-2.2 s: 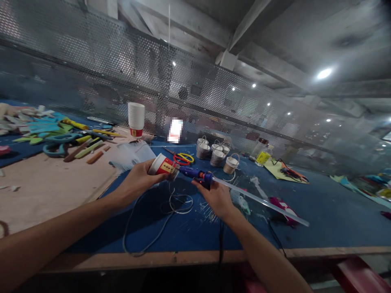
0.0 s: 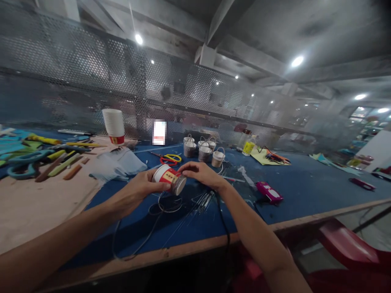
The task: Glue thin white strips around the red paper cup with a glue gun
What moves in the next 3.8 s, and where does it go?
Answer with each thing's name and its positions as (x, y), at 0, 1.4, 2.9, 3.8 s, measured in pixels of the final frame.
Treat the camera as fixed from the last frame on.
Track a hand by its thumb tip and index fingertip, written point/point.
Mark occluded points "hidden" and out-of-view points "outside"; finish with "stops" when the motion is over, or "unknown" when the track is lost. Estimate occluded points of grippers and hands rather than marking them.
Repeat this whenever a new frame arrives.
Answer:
right hand: (181, 174)/(178, 173) (185, 176)/(186, 176) (183, 176)/(183, 176) (179, 175)/(180, 174)

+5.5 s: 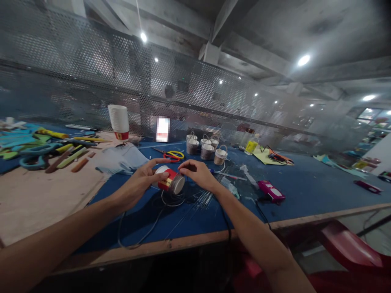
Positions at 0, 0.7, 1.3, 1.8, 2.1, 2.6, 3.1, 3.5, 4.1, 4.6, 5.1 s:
red and white paper cup: (170, 180) (170, 188) (169, 187) (164, 177) (164, 176) (166, 180) (167, 178) (164, 166) (161, 165) (160, 164) (157, 163)
blue hot glue gun: (210, 172) (210, 172) (210, 172) (207, 173) (204, 171) (202, 173) (202, 173) (202, 173) (209, 169) (199, 147) (193, 162)
left hand: (172, 172)/(170, 162) (177, 179)/(170, 180) (177, 180)/(169, 179) (169, 168)/(164, 170) (168, 167)/(166, 167) (166, 168)/(170, 163) (168, 175)/(170, 164) (165, 169)/(164, 156) (165, 167)/(160, 159) (163, 166)/(157, 158) (163, 163)/(154, 158)
right hand: (180, 171)/(179, 170) (177, 172)/(176, 171) (176, 173)/(174, 172) (207, 167)/(212, 171) (208, 173)/(214, 177) (175, 187)/(171, 176) (160, 163)/(142, 167) (202, 158)/(206, 161) (212, 171)/(218, 177) (199, 159)/(198, 161) (186, 171)/(188, 175)

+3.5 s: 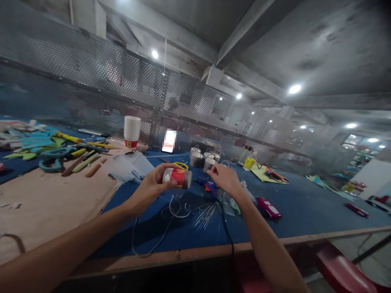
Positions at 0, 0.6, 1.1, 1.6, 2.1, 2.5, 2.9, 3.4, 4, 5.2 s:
red and white paper cup: (178, 177) (174, 177) (172, 175) (171, 174) (169, 172) (170, 172) (170, 172) (169, 172) (171, 173) (172, 174)
blue hot glue gun: (209, 186) (214, 182) (212, 164) (205, 176) (199, 184) stops
left hand: (180, 180)/(178, 169) (178, 178)/(173, 171) (175, 177)/(170, 169) (177, 175)/(168, 169) (175, 174)/(167, 169) (176, 174)/(168, 169) (175, 174)/(168, 169) (175, 174)/(167, 169) (176, 175)/(169, 171) (175, 178)/(172, 176)
right hand: (209, 171)/(211, 175) (215, 184)/(220, 191) (208, 173)/(207, 175) (196, 184)/(196, 187) (191, 190)/(194, 192) (190, 190)/(196, 193) (191, 190)/(195, 192) (191, 189)/(195, 192) (192, 188)/(198, 193) (193, 187)/(198, 190)

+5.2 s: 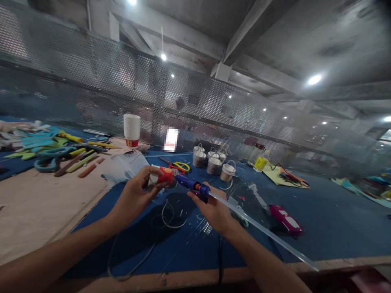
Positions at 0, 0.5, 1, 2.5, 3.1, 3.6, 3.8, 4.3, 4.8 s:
red and white paper cup: (164, 177) (165, 178) (166, 179) (166, 186) (169, 210) (163, 223) (164, 218) (168, 197) (167, 195)
blue hot glue gun: (195, 187) (196, 186) (197, 185) (208, 187) hidden hidden hidden (206, 193) hidden
thin whitish cord: (163, 220) (163, 220) (163, 220) (163, 222) (156, 241) (144, 258) (149, 254) (163, 226) (164, 224)
left hand: (167, 182)/(163, 179) (166, 185)/(164, 181) (167, 186)/(165, 182) (168, 179)/(167, 166) (170, 199)/(181, 171) (164, 211)/(187, 182) (166, 205)/(184, 177) (171, 190)/(177, 168) (170, 190)/(177, 169)
right hand: (189, 192)/(197, 196) (190, 191)/(198, 194) (191, 190)/(197, 193) (205, 190)/(218, 200) (193, 180)/(188, 181) (173, 195)/(166, 187) (182, 182)/(180, 181) (198, 176)/(197, 179) (203, 177)/(203, 180)

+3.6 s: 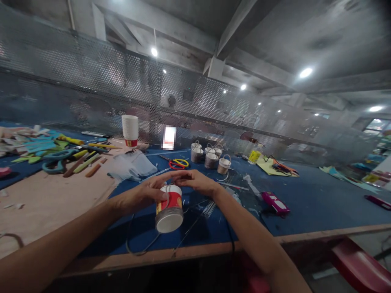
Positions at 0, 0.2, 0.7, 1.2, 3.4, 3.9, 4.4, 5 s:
red and white paper cup: (169, 208) (170, 205) (172, 188) (171, 186) hidden (172, 186) (173, 187) (173, 183)
thin whitish cord: (156, 238) (160, 234) (170, 212) stops
left hand: (170, 199)/(187, 175) (171, 194)/(184, 171) (174, 181)/(177, 163) (173, 182)/(178, 164) unknown
right hand: (176, 186)/(169, 180) (183, 175)/(181, 175) (197, 169)/(197, 171) (201, 169)/(201, 172) (198, 171)/(199, 173) (196, 172)/(198, 175) (194, 173)/(196, 176) (189, 178)/(192, 180)

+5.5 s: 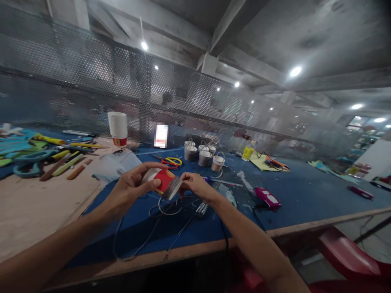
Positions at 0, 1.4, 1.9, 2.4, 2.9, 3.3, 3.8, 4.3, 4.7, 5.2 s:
red and white paper cup: (164, 183) (167, 176) (163, 171) (158, 166) (159, 168) stops
blue hot glue gun: hidden (195, 176) (195, 176) (199, 179) (202, 182) (201, 179) (206, 164) (206, 151) (201, 160) (197, 165)
left hand: (162, 181)/(164, 168) (165, 179)/(168, 175) (164, 173)/(165, 171) (163, 170)/(163, 168) stops
right hand: (174, 183)/(181, 185) (183, 173)/(182, 173) (183, 173)/(183, 175) (179, 179)/(180, 182) (206, 176)/(209, 179) (201, 182)/(209, 188) (206, 167)/(209, 176) (203, 158)/(202, 163) (195, 166)/(194, 170) (190, 173)/(195, 183)

